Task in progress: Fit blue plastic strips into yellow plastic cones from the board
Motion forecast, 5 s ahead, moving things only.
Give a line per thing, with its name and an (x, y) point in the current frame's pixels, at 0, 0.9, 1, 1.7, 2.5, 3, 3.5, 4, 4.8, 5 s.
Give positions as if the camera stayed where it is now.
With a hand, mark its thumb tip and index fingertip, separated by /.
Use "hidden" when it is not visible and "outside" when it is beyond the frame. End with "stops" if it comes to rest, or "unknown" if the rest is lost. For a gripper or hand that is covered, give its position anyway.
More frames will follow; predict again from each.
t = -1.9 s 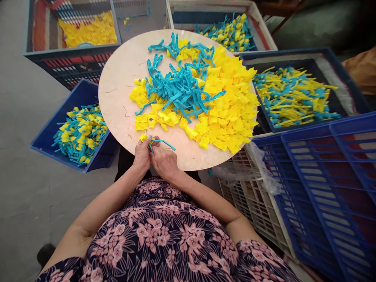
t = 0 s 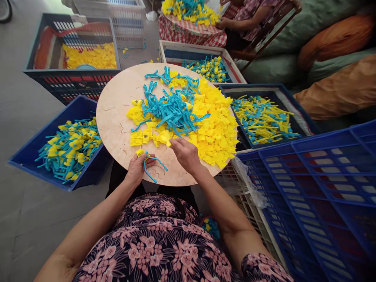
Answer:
yellow plastic cone piece: (169, 143) (155, 155) (150, 155) (145, 154) (144, 155) (144, 155) (144, 157) (147, 155) (143, 152) (144, 150)
left hand: (149, 152)/(147, 153) (152, 155)/(150, 152) (151, 155)/(149, 152) (135, 147)/(152, 146) (146, 149)/(150, 152) (144, 147)/(152, 151) (143, 148)/(148, 153) unknown
right hand: (171, 145)/(167, 141) (155, 160)/(154, 152) (151, 160)/(151, 153) (146, 161)/(145, 152) (145, 157)/(142, 155) (146, 156)/(146, 160) (154, 152)/(152, 156) (146, 162)/(145, 163) (146, 159)/(144, 158) (146, 160)/(145, 160)

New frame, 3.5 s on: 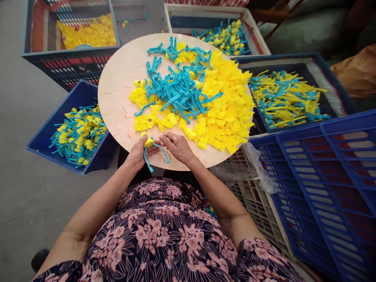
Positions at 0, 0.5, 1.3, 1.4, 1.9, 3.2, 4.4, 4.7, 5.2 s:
yellow plastic cone with two blue strips: (148, 144) (149, 142) (141, 139) (141, 137) (139, 138) (82, 124) (53, 144) stops
yellow plastic cone piece: (148, 141) (149, 140) (141, 138) (141, 135) (138, 137) (82, 122) (52, 144) stops
yellow plastic cone piece with black print: (152, 121) (152, 121) (152, 121) (152, 121) (152, 121) (152, 121) (155, 135) (156, 137) (156, 139)
blue plastic strip: hidden hidden hidden hidden hidden hidden hidden (183, 116) (186, 124)
right hand: (159, 137)/(157, 141) (151, 146)/(150, 148) (150, 143)/(149, 143) (151, 145)/(150, 145) (155, 143)/(150, 156) (163, 133)/(163, 129) (182, 110)/(179, 107) (188, 104)/(187, 106) (190, 119)/(184, 121)

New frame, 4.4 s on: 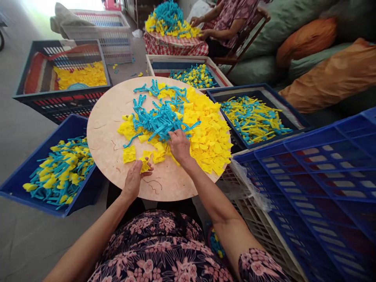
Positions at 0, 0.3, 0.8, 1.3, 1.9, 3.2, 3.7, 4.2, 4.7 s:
yellow plastic cone piece with black print: (145, 164) (145, 167) (145, 169) (141, 170) stops
blue plastic strip: hidden (170, 145) (171, 155) (148, 173) (145, 180) (146, 190) stops
blue plastic strip: hidden hidden (163, 150) (163, 150) (163, 150) (163, 150) (165, 146) (149, 170) (151, 175)
left hand: (143, 159)/(148, 159) (141, 158)/(149, 161) (142, 161)/(148, 162) (136, 163)/(143, 162) (133, 166)/(141, 165) (143, 172)/(139, 165) (144, 170)/(144, 164) stops
right hand: (167, 140)/(165, 137) (172, 135)/(172, 136) (174, 151)/(170, 152) (153, 183)/(148, 174) (150, 189)/(144, 184) (153, 185)/(150, 182) (165, 150)/(165, 151) (156, 180)/(151, 178) (153, 182)/(149, 176)

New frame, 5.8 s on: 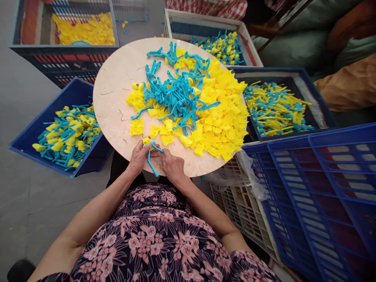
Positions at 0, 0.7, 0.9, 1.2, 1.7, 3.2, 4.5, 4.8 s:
blue plastic strip: (152, 164) (151, 165) (150, 166) (149, 169) (149, 167) (147, 171) (147, 166) (147, 165)
blue plastic strip: (157, 148) (156, 150) (158, 152) (161, 159) (163, 160) (164, 164) hidden hidden
yellow plastic cone piece with black print: (167, 139) (167, 139) (167, 139) (166, 138) (173, 148) hidden hidden (175, 147)
yellow plastic cone piece: hidden (187, 140) (187, 140) (187, 140) (187, 140) (161, 146) (152, 145) (150, 145)
left hand: (153, 143)/(151, 139) (157, 144)/(152, 140) (157, 145)/(152, 140) (158, 146)/(154, 141) (158, 146)/(155, 142) (158, 147)/(155, 142) (144, 134)/(157, 140) (141, 132)/(156, 139)
right hand: (162, 155)/(163, 153) (159, 156)/(159, 155) (161, 155)/(160, 152) (163, 143)/(165, 136) (174, 153)/(173, 147) (161, 152)/(160, 146) (155, 151)/(153, 141) (152, 151)/(153, 142)

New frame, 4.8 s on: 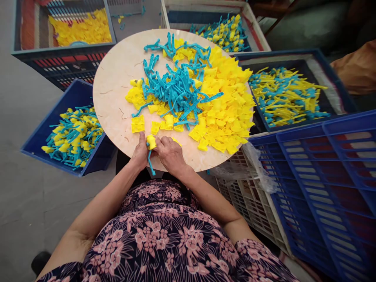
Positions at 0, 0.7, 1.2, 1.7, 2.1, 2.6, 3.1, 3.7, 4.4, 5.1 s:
yellow plastic cone piece with black print: (150, 143) (150, 141) (152, 147) (154, 145) (155, 148) (142, 142) (142, 142) (144, 144) (155, 160) (145, 151)
blue plastic strip: (150, 162) (149, 161) (149, 168) (154, 169) (157, 171) (146, 164) (149, 165) (159, 170) (184, 169) (153, 175)
blue plastic strip: hidden hidden (167, 170) (165, 154) (167, 158) (153, 146) (154, 146) (166, 152) (186, 167) (168, 167)
yellow plastic cone piece: (152, 142) (151, 142) (152, 146) (154, 146) (155, 150) (142, 143) (142, 143) (145, 145) (154, 160) (145, 151)
left hand: (142, 129)/(157, 136) (153, 135)/(156, 140) (153, 139)/(157, 146) (155, 141)/(161, 138) (159, 149)/(163, 144) (144, 131)/(147, 133) (142, 133)/(146, 137) (144, 137)/(151, 138) (161, 165)/(165, 149) (148, 148)/(154, 144)
right hand: (154, 147)/(155, 139) (156, 143)/(156, 137) (154, 151)/(155, 152) (152, 157)/(150, 146) (153, 160)/(152, 154) (153, 149)/(153, 148) (155, 147)/(151, 146) (142, 160)/(141, 146) (151, 172)/(146, 155) (157, 169)/(145, 147)

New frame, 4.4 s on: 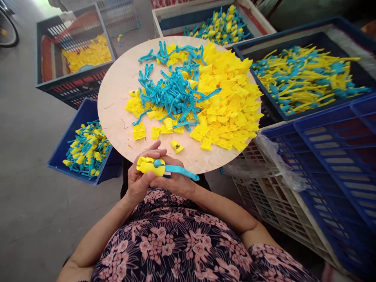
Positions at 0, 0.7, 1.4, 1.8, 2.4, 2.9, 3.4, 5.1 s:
yellow plastic cone piece with black print: (150, 166) (142, 160) (137, 154) (134, 153) (139, 150) (143, 150) (149, 145) hidden
blue plastic strip: (179, 172) (150, 181) (147, 174) (145, 178) (148, 175) (150, 174) (153, 170) hidden
blue plastic strip: (180, 170) (165, 171) (154, 160) (147, 158) (149, 158) (151, 155) (155, 151) hidden
yellow plastic cone piece: (150, 166) (142, 160) (137, 154) (134, 153) (139, 151) (144, 150) (149, 146) hidden
left hand: (154, 171)/(159, 155) (142, 155)/(151, 151) (134, 150)/(142, 145) (133, 147)/(136, 145) (135, 143)/(138, 142) (138, 141)/(146, 141) (144, 135)/(150, 138) unknown
right hand: (146, 177)/(144, 162) (155, 174)/(144, 154) (146, 165)/(144, 154) (146, 160)/(146, 156) (149, 161)/(149, 153) (155, 160)/(152, 151) (156, 155)/(156, 151) (182, 156)/(181, 152)

